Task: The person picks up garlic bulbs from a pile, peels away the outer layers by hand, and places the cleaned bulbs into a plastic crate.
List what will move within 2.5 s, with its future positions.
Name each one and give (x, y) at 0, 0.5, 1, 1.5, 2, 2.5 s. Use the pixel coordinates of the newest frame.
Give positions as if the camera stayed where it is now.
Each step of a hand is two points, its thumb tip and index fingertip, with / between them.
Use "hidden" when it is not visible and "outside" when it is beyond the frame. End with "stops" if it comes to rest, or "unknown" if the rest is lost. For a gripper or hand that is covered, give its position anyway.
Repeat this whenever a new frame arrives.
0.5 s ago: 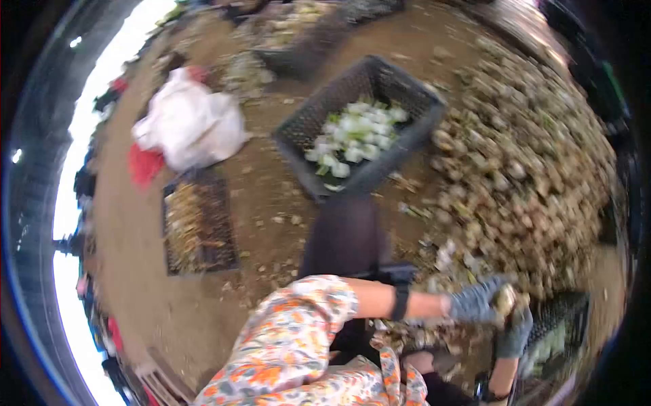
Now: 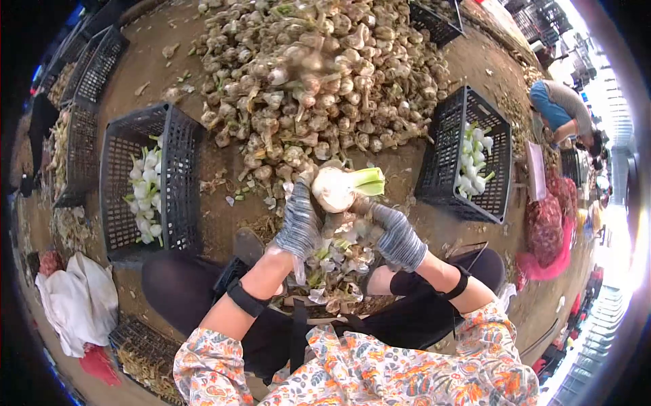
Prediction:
garlic bulb with green stem: (335, 189) (350, 194) (358, 204) (361, 206) (361, 203) (344, 194)
left hand: (308, 166)/(335, 174) (357, 194)/(342, 163) (333, 175)/(331, 169) (365, 198)/(358, 188) (365, 191)/(361, 189) (329, 163)/(345, 161)
right hand: (358, 224)/(358, 211) (371, 203)/(371, 188) (384, 216)/(376, 197) (379, 208)/(372, 196) (400, 187)/(389, 175) (370, 241)/(365, 218)

